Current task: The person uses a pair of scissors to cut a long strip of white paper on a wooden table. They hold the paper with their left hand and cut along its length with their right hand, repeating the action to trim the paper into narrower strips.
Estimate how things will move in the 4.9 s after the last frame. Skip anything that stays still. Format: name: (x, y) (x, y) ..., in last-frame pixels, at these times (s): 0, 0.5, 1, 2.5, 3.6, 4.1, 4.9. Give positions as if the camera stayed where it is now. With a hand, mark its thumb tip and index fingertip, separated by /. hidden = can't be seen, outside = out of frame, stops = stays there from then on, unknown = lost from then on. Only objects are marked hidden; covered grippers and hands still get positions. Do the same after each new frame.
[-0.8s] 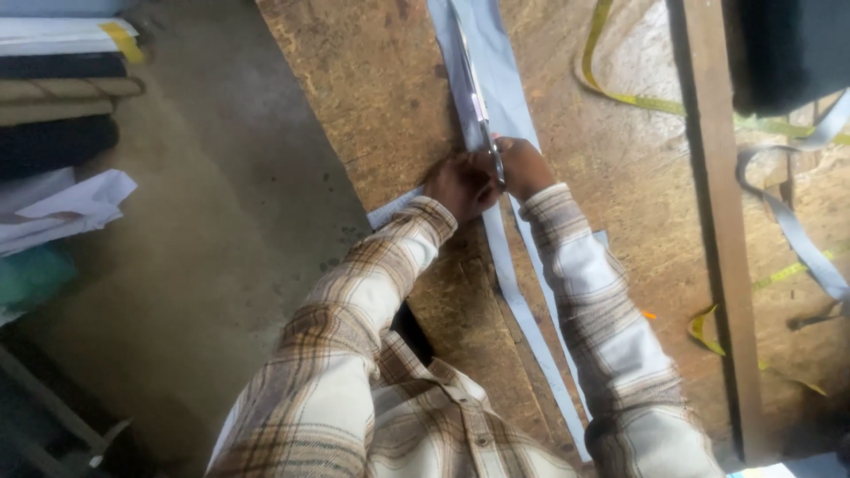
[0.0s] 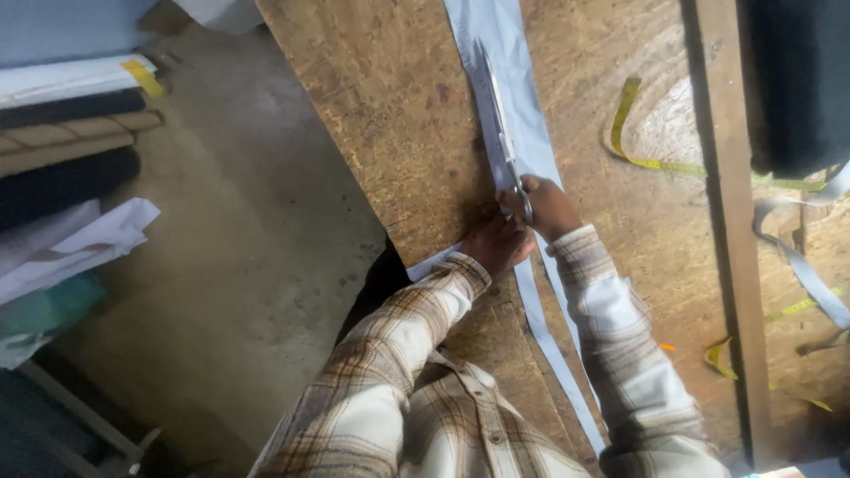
large metal scissors: (506, 146) (504, 136) (497, 118) (484, 62) (470, 14) (465, 9) outside
right hand: (503, 199)/(507, 203) (500, 189)/(509, 194) (488, 169)/(499, 171) (476, 115)/(488, 122) (464, 76)/(477, 81) (458, 67)/(471, 74) (451, 33)/(462, 40)

